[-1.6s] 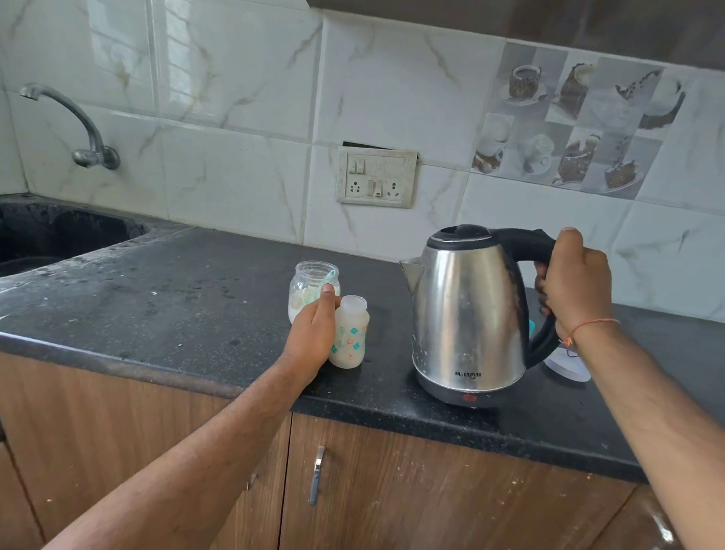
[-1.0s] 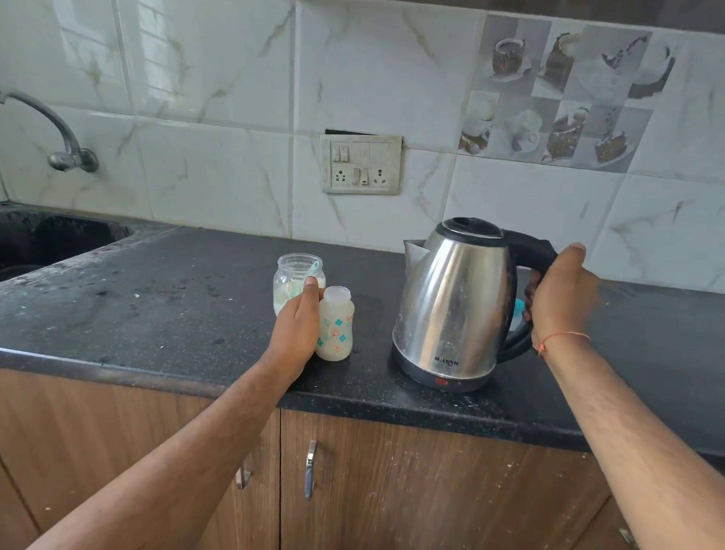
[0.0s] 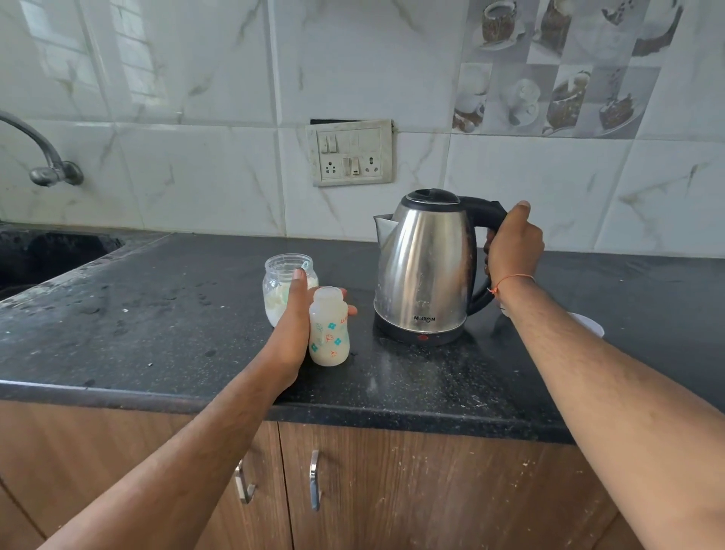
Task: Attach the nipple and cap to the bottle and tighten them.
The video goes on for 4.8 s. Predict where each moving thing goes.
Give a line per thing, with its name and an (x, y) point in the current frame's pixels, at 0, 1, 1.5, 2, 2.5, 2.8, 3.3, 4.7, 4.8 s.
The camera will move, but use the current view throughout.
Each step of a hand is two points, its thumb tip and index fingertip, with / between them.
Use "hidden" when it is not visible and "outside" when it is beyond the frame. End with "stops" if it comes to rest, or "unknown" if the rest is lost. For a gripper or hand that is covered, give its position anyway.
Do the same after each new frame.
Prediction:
patterned baby bottle: (328, 328) (344, 326) (361, 333) (370, 335) (371, 336) (373, 337) (369, 339) stops
nipple with teal ring: hidden (522, 290) (523, 281) (500, 268) (387, 292) (372, 296) stops
left hand: (299, 268)/(345, 297) (373, 338)/(360, 323) (390, 344)/(365, 347) (394, 357)/(368, 346) (392, 362)/(367, 338) (394, 360)/(375, 339) (394, 362)/(374, 352) (392, 358)/(376, 343) (391, 357)/(376, 341)
right hand: (524, 207)/(477, 237) (503, 291)/(527, 274) (505, 281)/(527, 267) (481, 281)/(504, 247) (372, 311)/(381, 279) (359, 308)/(367, 293) (367, 310)/(369, 287) (364, 314)/(376, 287) (364, 314)/(376, 287)

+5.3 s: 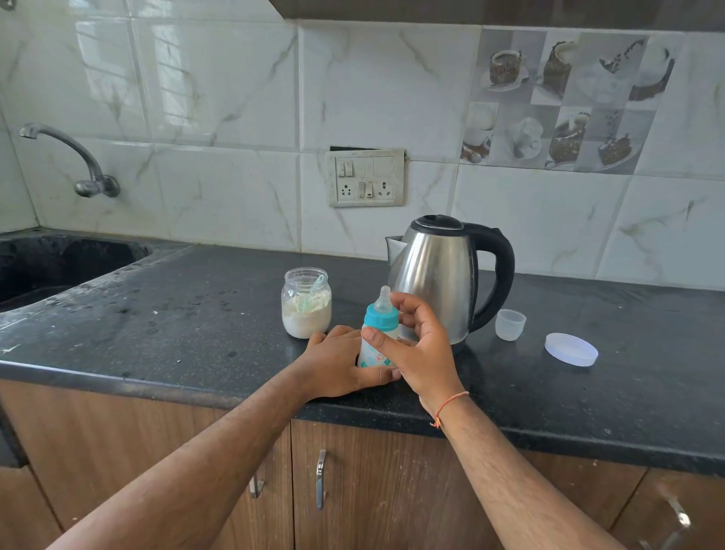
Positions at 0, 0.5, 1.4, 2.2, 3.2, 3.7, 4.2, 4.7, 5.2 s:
right hand: (367, 330)/(390, 298) (369, 330)/(389, 296) (369, 329)/(387, 304) (367, 331)/(387, 296) (379, 322)/(385, 300) (379, 323)/(386, 304) (370, 321)/(371, 300) stops

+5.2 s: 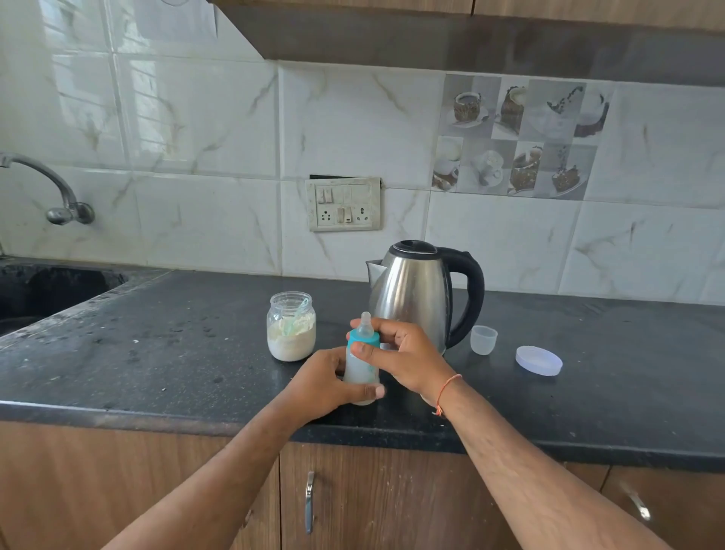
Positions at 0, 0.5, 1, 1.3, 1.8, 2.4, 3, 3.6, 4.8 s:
patterned baby bottle: (360, 371) (365, 370) (365, 372) (367, 373) (367, 374) (367, 373) (373, 372) (386, 370) (392, 371)
nipple with teal ring: (364, 333) (368, 334) (370, 335) (370, 338) (370, 338) (369, 338) (374, 337) (388, 337) (392, 339)
clear plastic bottle cap: (483, 340) (483, 340) (483, 340) (483, 340) (483, 340) (483, 340) (480, 341) (458, 345) (394, 322)
left hand: (381, 387)/(372, 364) (385, 396)/(375, 368) (388, 396)/(375, 373) (388, 396)/(375, 364) (386, 396)/(374, 361) (387, 397)/(369, 366) (389, 393)/(368, 348) (399, 386)/(389, 349) (393, 382)/(390, 354)
right hand: (357, 345)/(355, 324) (361, 346)/(358, 327) (359, 344)/(361, 326) (398, 353)/(420, 347) (393, 353)/(421, 344) (466, 335)/(491, 319) (472, 346)/(505, 322) (450, 361)/(459, 333) (390, 333)/(386, 302)

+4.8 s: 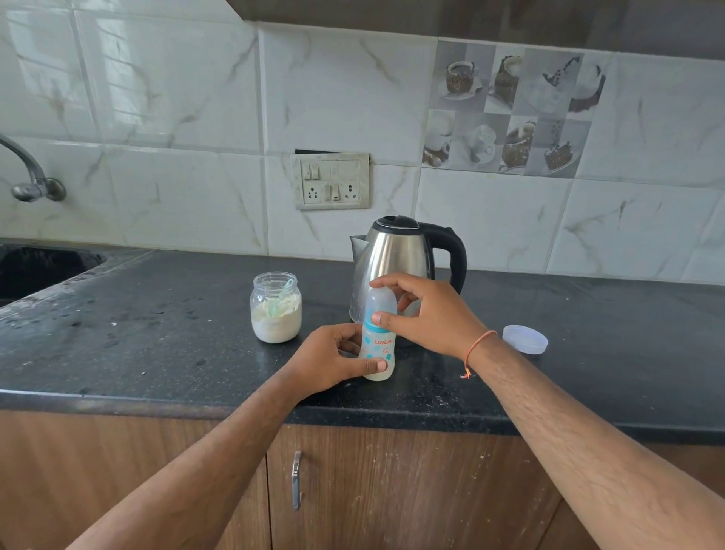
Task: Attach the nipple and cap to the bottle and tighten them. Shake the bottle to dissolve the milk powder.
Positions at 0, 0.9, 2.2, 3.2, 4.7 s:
patterned baby bottle: (378, 352) (378, 349) (453, 325) (453, 322) (476, 322)
nipple with teal ring: (379, 320) (380, 320) (491, 313) (492, 314) (517, 334)
clear plastic bottle cap: (381, 303) (382, 304) (506, 311) (507, 311) (535, 340)
left hand: (379, 363)/(377, 335) (376, 366)/(378, 336) (371, 322)/(375, 335) stops
right hand: (376, 314)/(373, 283) (358, 344)/(376, 287) (460, 302)/(495, 302) (467, 302)/(505, 306) (483, 303)/(512, 318)

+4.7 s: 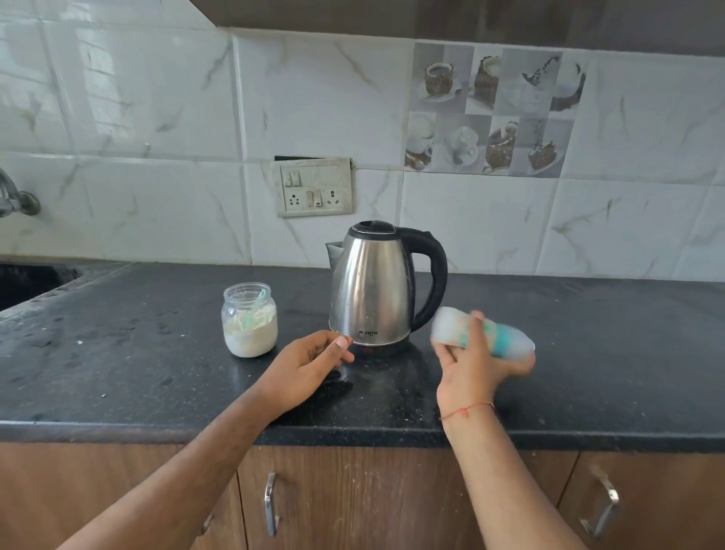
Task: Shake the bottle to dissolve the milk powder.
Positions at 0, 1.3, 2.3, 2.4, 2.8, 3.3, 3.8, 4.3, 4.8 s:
patterned baby bottle: (458, 329) (429, 327) (395, 352) (439, 326) (411, 336) (444, 327) (470, 327) (450, 326) (423, 329)
nipple with teal ring: (500, 340) (468, 321) (422, 322) (481, 325) (447, 318) (486, 332) (509, 346) (491, 335) (463, 320)
clear plastic bottle cap: (518, 346) (484, 320) (433, 310) (495, 326) (461, 313) (501, 334) (522, 352) (505, 339) (478, 317)
right hand: (463, 309)/(495, 323) (445, 308)/(482, 315) (416, 315)/(445, 308) (451, 308)/(485, 316) (425, 309)/(455, 307) (454, 306)/(474, 315) (473, 310)/(491, 325) (463, 309)/(483, 320) (444, 306)/(465, 314)

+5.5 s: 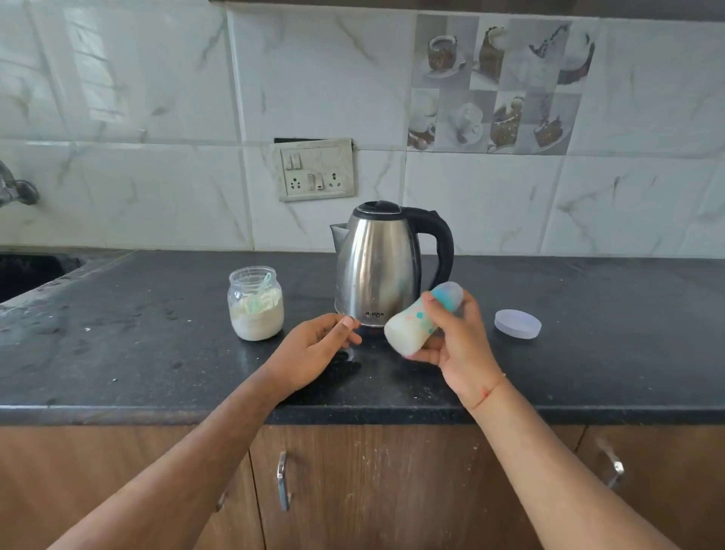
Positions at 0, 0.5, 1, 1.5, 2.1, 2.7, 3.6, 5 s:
patterned baby bottle: (410, 328) (437, 309) (438, 308) (396, 331) (371, 322) (376, 322) (461, 306) (466, 308)
nipple with teal ring: (441, 302) (480, 305) (481, 304) (423, 298) (380, 283) (399, 290) (503, 318) (509, 323)
clear plastic bottle cap: (451, 293) (497, 304) (497, 303) (433, 287) (384, 269) (410, 277) (523, 325) (527, 328)
left hand: (350, 319)/(362, 328) (348, 319)/(360, 329) (351, 320)/(362, 330) (393, 366)/(378, 337) (358, 321)/(373, 340) (373, 338)/(377, 333) (380, 355)/(366, 311) (350, 327)/(357, 333)
right hand: (438, 294)/(454, 293) (452, 287)/(474, 294) (457, 287)/(480, 293) (399, 293)/(429, 277) (383, 314)/(397, 280) (375, 322)/(416, 268) (468, 291)/(505, 301) (466, 295)/(497, 305)

